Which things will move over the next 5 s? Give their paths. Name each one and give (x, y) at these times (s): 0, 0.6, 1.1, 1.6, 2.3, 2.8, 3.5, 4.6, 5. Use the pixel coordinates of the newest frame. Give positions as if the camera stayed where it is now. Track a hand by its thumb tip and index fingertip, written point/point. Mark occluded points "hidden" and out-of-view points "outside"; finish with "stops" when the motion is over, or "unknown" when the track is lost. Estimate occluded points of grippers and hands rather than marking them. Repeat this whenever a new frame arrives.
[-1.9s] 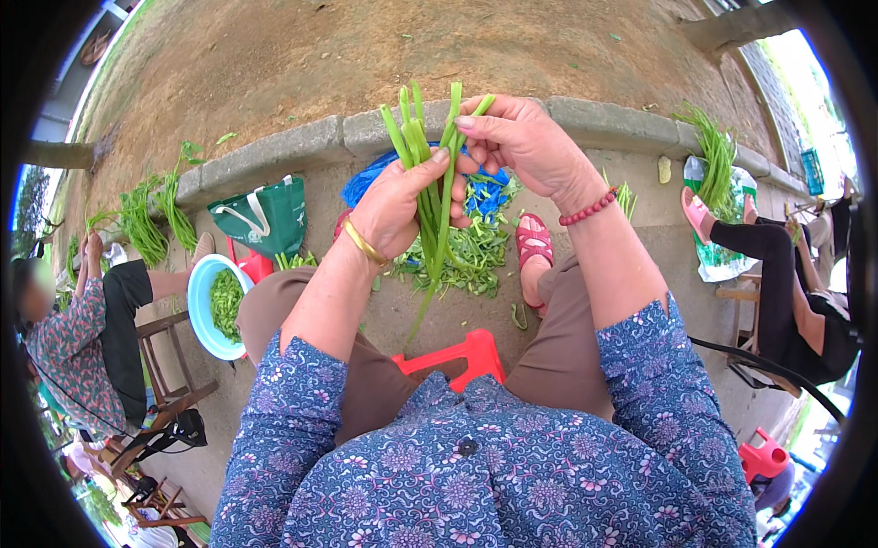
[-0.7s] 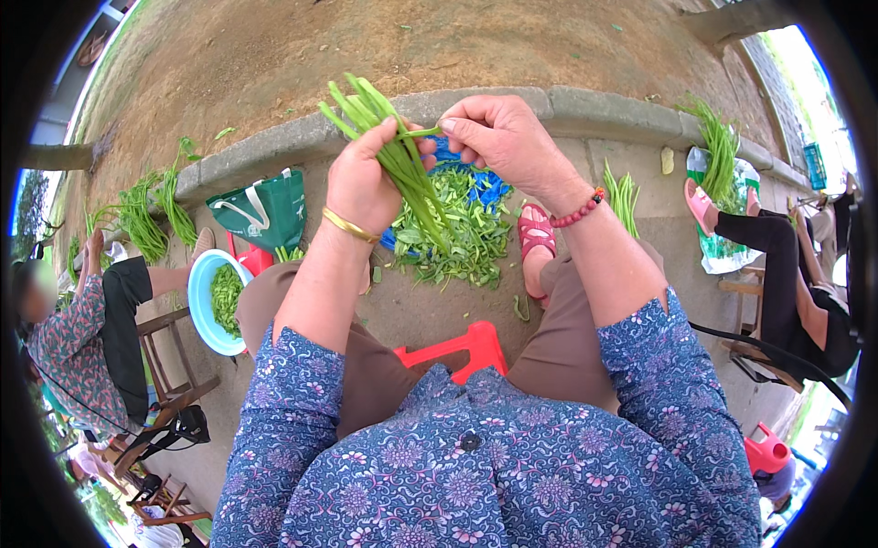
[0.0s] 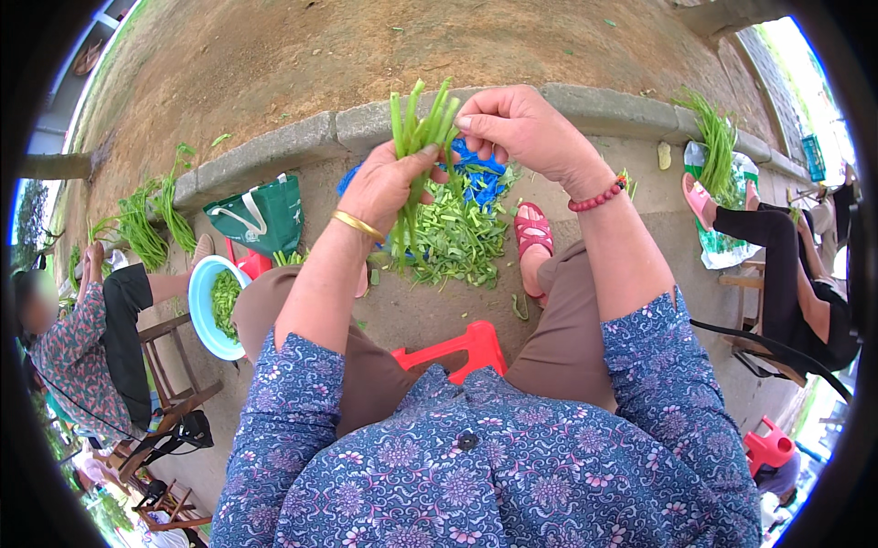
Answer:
bunch of green vegetable stems: (414, 158) (419, 166) (408, 160) (405, 146) (394, 165) (413, 178) (419, 156) (436, 173) (446, 148)
left hand: (435, 142)/(448, 147) (443, 161)/(451, 168) (429, 155)/(432, 166) (415, 152)/(410, 146) (412, 130)/(418, 142) (426, 138)/(442, 138) (437, 154)/(440, 154) (435, 143)/(463, 146) (443, 148)/(461, 148)
right hand: (463, 122)/(464, 140) (470, 115)/(470, 122) (467, 118)/(462, 115) (461, 131)/(464, 135) (461, 85)/(459, 101) (441, 114)/(437, 135) (454, 96)/(455, 111) (427, 131)/(426, 155) (443, 105)/(432, 122)

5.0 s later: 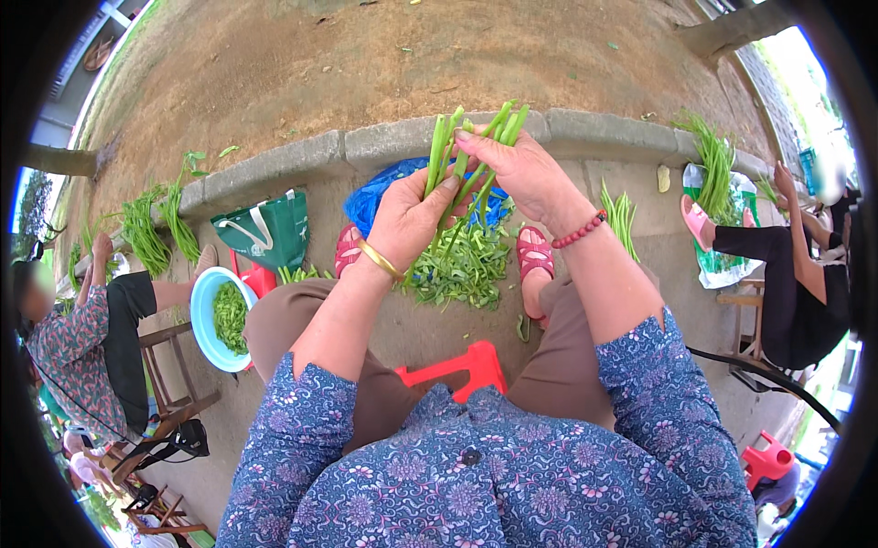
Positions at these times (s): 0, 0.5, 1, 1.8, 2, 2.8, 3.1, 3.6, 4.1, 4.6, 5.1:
bunch of green vegetable stems: (460, 175) (457, 182) (415, 174) (461, 158) (471, 153) (521, 127) (467, 152) (467, 155) (464, 163) (453, 169) (444, 173)
left hand: (458, 176)/(473, 176) (454, 173)/(466, 171) (429, 160)/(443, 170) (451, 151)/(464, 145) (434, 158)/(450, 161) (423, 141)/(437, 143) (445, 152)/(461, 155) (447, 168)/(454, 156) (466, 177)/(479, 156) (463, 172)/(475, 166) (466, 167)/(464, 176)
right hand: (459, 135)/(447, 150) (466, 141)/(453, 149) (503, 122)/(498, 133) (439, 137)/(444, 149) (452, 123)/(457, 142) (497, 90)/(480, 103) (447, 126)/(448, 141) (437, 135)/(433, 140) (443, 126)/(451, 139) (436, 131)/(437, 160) (442, 121)/(442, 164)

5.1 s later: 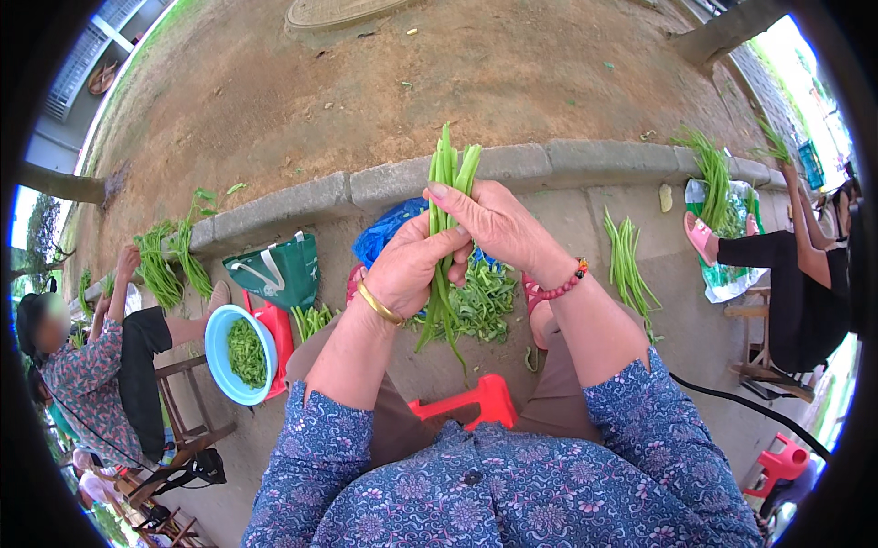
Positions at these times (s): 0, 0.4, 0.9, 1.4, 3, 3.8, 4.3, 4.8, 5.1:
bunch of green vegetable stems: (444, 233) (437, 230) (424, 231) (435, 227) (436, 221) (446, 214) (445, 212) (442, 203) (458, 223)
left hand: (465, 226)/(464, 234) (464, 218)/(475, 220) (433, 201)/(450, 207) (439, 201)/(458, 210) (437, 193)/(453, 204) (440, 195)/(455, 214) (443, 200)/(463, 217) (447, 204)/(460, 215) (451, 196)/(476, 195)
right hand: (439, 185)/(442, 223) (471, 155)/(454, 167) (458, 173)/(453, 186) (450, 178)/(442, 191) (464, 170)/(462, 177) (448, 176)/(445, 181) (449, 178)/(454, 190) (443, 191)/(442, 200) (448, 173)/(447, 183)

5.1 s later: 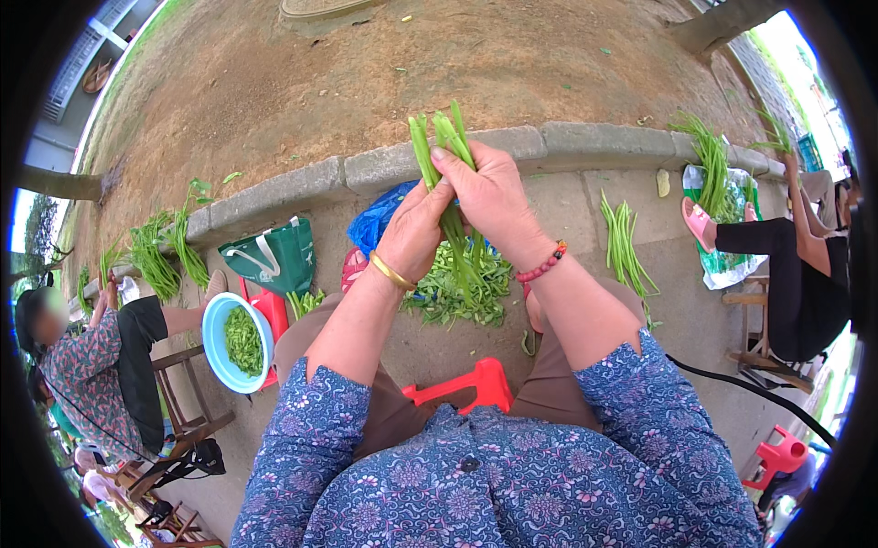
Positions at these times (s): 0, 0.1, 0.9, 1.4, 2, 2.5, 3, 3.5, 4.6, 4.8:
bunch of green vegetable stems: (450, 199) (461, 203) (454, 193) (464, 214) (428, 182) (447, 214) (434, 201) (432, 196) (435, 205) (445, 223)
left hand: (444, 172)/(469, 172) (456, 172)/(481, 174) (463, 211)/(477, 208) (478, 222)/(497, 210) (430, 171)/(450, 176) (460, 222)/(474, 219) (448, 211)/(459, 194) (430, 189)/(455, 179) (435, 204)/(455, 210) (446, 219)/(468, 233)
right hand: (440, 148)/(439, 160) (441, 147)/(455, 152) (429, 201)/(414, 189) (441, 208)/(421, 193) (443, 162)/(420, 153) (427, 221)/(410, 191) (438, 210)/(436, 182) (453, 199)/(438, 175) (538, 121)/(490, 128) (520, 136)/(482, 138)

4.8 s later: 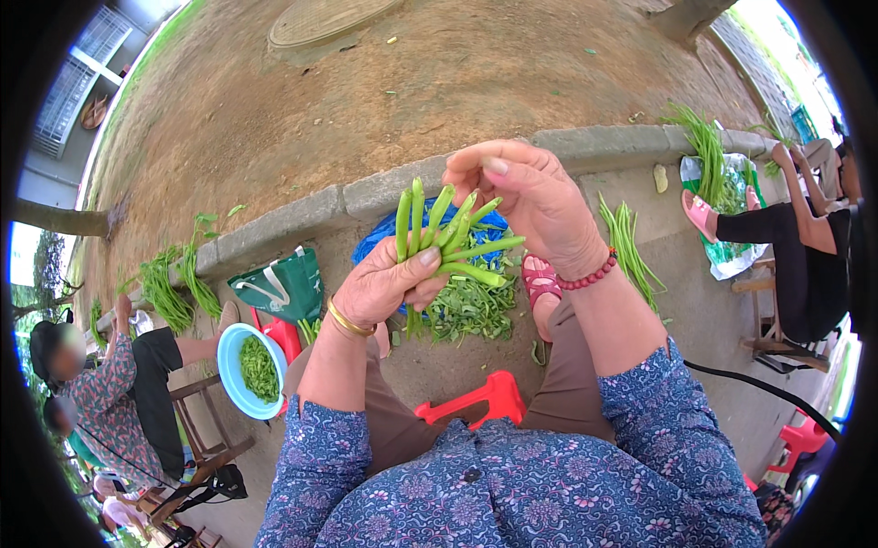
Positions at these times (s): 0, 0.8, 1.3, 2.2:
bunch of green vegetable stems: (432, 249) (439, 247) (434, 251) (412, 236)
left hand: (432, 247)/(456, 257) (444, 248)/(464, 263) (438, 248)/(454, 265) (422, 237)/(433, 251)
right hand: (492, 160)/(457, 166) (505, 141)/(491, 149) (479, 182)/(469, 185) (533, 121)/(528, 139)

